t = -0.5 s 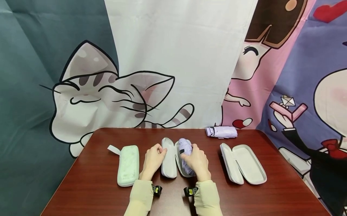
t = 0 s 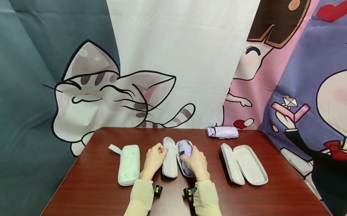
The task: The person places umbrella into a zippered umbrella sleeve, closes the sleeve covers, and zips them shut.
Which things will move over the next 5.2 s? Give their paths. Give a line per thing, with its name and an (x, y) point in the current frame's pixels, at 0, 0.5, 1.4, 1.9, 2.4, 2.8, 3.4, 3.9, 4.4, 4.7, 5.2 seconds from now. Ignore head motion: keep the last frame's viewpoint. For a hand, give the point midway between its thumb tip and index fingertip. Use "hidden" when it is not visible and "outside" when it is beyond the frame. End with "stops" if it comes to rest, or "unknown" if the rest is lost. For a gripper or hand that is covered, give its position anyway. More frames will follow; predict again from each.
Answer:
lavender zippered umbrella case: (178, 158) (178, 158) (179, 158) (181, 158) (182, 157) (183, 157) (184, 156) (188, 156) stops
left hand: (165, 151) (164, 151) (165, 152) (166, 149) (166, 145) (170, 143) (180, 147) (189, 154) (192, 156) stops
right hand: (187, 153) (186, 153) (186, 151) (197, 148) (196, 153) (195, 156) (194, 157) (195, 156) (197, 156) (197, 156) (190, 150)

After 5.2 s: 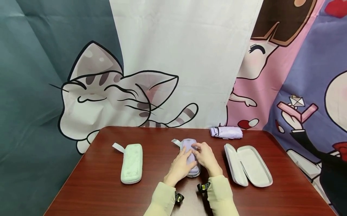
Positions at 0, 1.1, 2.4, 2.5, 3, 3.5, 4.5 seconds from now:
left hand: (194, 156) (179, 153) (176, 166) (174, 167) (171, 170) stops
right hand: (192, 150) (192, 157) (192, 161) (192, 161) (191, 161) (191, 161) (188, 162)

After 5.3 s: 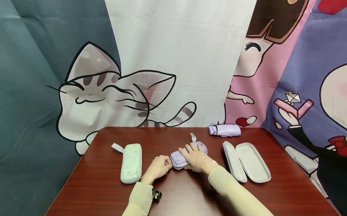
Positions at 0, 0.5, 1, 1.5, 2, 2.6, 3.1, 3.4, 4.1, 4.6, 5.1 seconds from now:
lavender zippered umbrella case: (189, 155) (189, 155) (189, 155) (189, 155) (189, 156) (190, 155) (190, 156) (189, 156) (186, 158) (183, 159) (182, 158)
left hand: (170, 168) (171, 167) (168, 166) (167, 167) (167, 167) (169, 166) (168, 163) (167, 160) (168, 157) (171, 160) (171, 161)
right hand: (181, 160) (178, 161) (176, 159) (175, 158) (182, 159) (182, 157) (187, 153) (188, 153) (184, 155) (183, 154) (182, 152)

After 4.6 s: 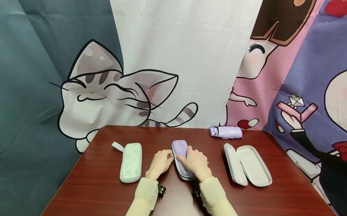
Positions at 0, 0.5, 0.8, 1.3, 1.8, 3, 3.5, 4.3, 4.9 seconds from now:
lavender zippered umbrella case: (184, 160) (183, 159) (183, 159) (182, 159) (176, 161) (177, 158) (178, 157) stops
left hand: (172, 160) (171, 161) (172, 160) (171, 159) (168, 157) (161, 156) (160, 156) stops

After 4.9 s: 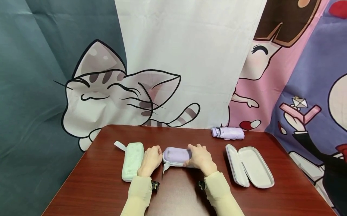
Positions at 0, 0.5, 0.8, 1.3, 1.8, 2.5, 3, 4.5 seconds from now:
left hand: (159, 156) (158, 157) (159, 157) (161, 157) (163, 155) (167, 152) (171, 150) (214, 149)
right hand: (185, 159) (185, 160) (185, 159) (185, 157) (184, 156) (181, 159) (182, 158) (218, 129)

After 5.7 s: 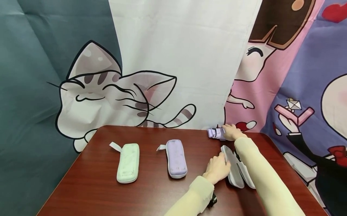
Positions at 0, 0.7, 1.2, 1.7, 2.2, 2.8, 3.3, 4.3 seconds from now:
folded lavender umbrella: (223, 134) (222, 137) (223, 138) (234, 134) (245, 140) (250, 163) (249, 167) (248, 168)
left hand: (227, 162) (223, 165) (223, 167) (221, 168) (222, 168) (220, 167) stops
right hand: (224, 132) (223, 138) (224, 138) (235, 135) (244, 139) (250, 160) (250, 164) (249, 165)

